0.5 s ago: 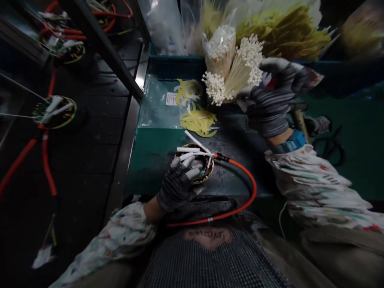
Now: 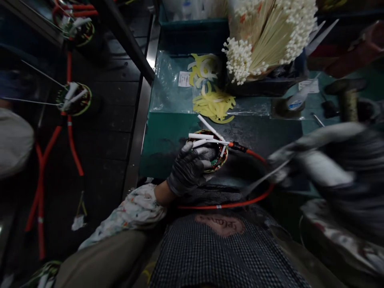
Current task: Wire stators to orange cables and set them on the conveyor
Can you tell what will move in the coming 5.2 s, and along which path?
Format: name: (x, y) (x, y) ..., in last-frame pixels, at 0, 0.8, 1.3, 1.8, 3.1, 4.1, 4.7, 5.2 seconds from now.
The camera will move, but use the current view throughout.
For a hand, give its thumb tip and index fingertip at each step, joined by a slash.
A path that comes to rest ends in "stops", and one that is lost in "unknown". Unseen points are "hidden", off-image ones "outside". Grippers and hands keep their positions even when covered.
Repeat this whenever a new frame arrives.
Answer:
white zip tie: hidden (211, 152) (216, 174) (216, 169) (240, 161) (244, 138) stops
white zip tie: hidden hidden hidden hidden hidden hidden (229, 176) (216, 164)
left hand: (215, 172)/(210, 164) (214, 172)/(213, 165) (215, 172)/(217, 160) (215, 172)/(212, 165) (195, 169)/(199, 164) (218, 172)/(212, 163) stops

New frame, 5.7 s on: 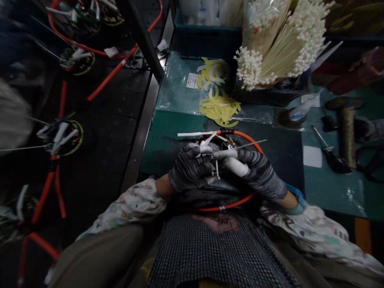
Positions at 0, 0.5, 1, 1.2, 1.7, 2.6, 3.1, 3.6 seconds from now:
stator with orange cable: (217, 154) (217, 154) (217, 154) (214, 156) (212, 152) (218, 163) (219, 169) (228, 164)
white zip tie: (250, 144) (251, 143) (250, 144) (251, 135) (245, 141) (253, 185) hidden hidden
white zip tie: (217, 168) (218, 171) (219, 173) (217, 166) (218, 175) (219, 197) (223, 204) (230, 197)
small glue bottle: (299, 112) (299, 112) (299, 112) (299, 112) (298, 111) (229, 185) (229, 186) (252, 180)
left hand: (219, 175)/(217, 167) (217, 176)/(216, 167) (218, 178)/(215, 167) (218, 174)/(216, 167) (195, 156)/(193, 140) (211, 167)/(218, 152) (207, 178)/(217, 163) (234, 163)/(248, 151)
right hand: (221, 159)/(213, 158) (220, 165)/(218, 166) (215, 189)/(213, 189) (216, 154)/(212, 157) (295, 113)/(306, 107) (225, 188)/(222, 172) (223, 186)/(216, 178) (243, 178)/(239, 169)

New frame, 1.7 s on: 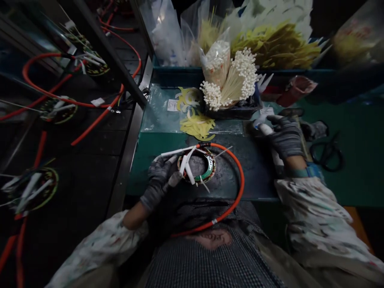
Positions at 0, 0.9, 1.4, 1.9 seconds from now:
stator with orange cable: (197, 165) (199, 174) (200, 180) (209, 174)
white zip tie: (223, 151) (230, 190) hidden hidden
white zip tie: (205, 186) (203, 206) (205, 212) (215, 205)
small glue bottle: (260, 122) (214, 195) (212, 194) (231, 186)
left hand: (181, 170)/(178, 156) (194, 179)/(197, 164) (191, 190)/(196, 174) (214, 172)/(224, 160)
right hand: (258, 124)/(265, 119) (212, 198)/(206, 182) (207, 195)/(200, 189) (224, 185)/(220, 178)

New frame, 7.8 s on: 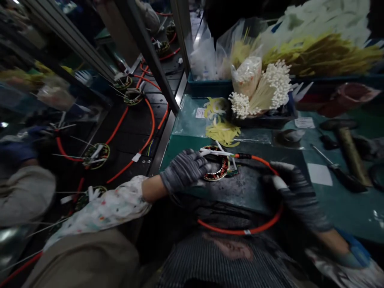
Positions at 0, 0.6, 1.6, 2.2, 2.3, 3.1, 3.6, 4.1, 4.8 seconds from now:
stator with orange cable: (214, 163) (209, 161) (210, 159) (211, 160) (211, 162) (211, 162) (211, 162) (205, 162) (209, 171)
curved green circuit board: (232, 164) hidden hidden (249, 157) (244, 155) (239, 151) (243, 157) (210, 163) hidden
curved yellow insulation strip: hidden hidden hidden hidden hidden (219, 131) (244, 156) (209, 161) hidden
left hand: (210, 181)/(211, 167) (208, 177)/(205, 174) (244, 176)/(249, 166) (223, 166)/(224, 157) (208, 140)/(210, 136) (213, 137)/(218, 131) (224, 165)/(233, 163) (208, 161)/(206, 147) (203, 173)/(197, 160)

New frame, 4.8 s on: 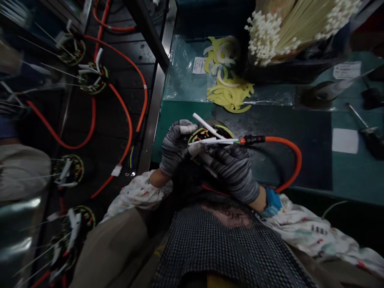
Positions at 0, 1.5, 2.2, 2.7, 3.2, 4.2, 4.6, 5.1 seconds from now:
stator with orange cable: (211, 144) (219, 146) (223, 150) (239, 142) (232, 137) (217, 129) stops
left hand: (203, 147)/(195, 131) (212, 164)/(205, 129) (225, 173)/(215, 132) (229, 152)/(236, 121) (228, 149)/(229, 113) (223, 148)/(225, 138) (224, 154)/(222, 140) (224, 150)/(219, 140)
right hand: (205, 160)/(198, 154) (220, 153)/(223, 132) (218, 160)/(228, 132) (236, 156)/(232, 136) unknown

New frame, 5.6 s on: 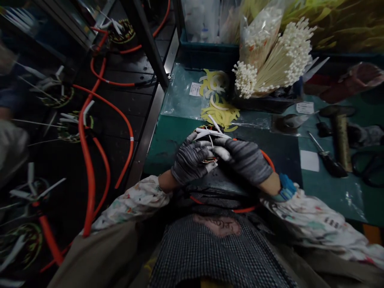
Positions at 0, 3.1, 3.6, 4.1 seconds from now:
white zip tie: (211, 142) (233, 135) (237, 135) (236, 135)
left hand: (216, 161)/(212, 157) (215, 166)/(210, 155) (211, 166)/(211, 157) (209, 166)/(211, 156)
right hand: (212, 150)/(210, 144) (292, 111)/(279, 116) unknown

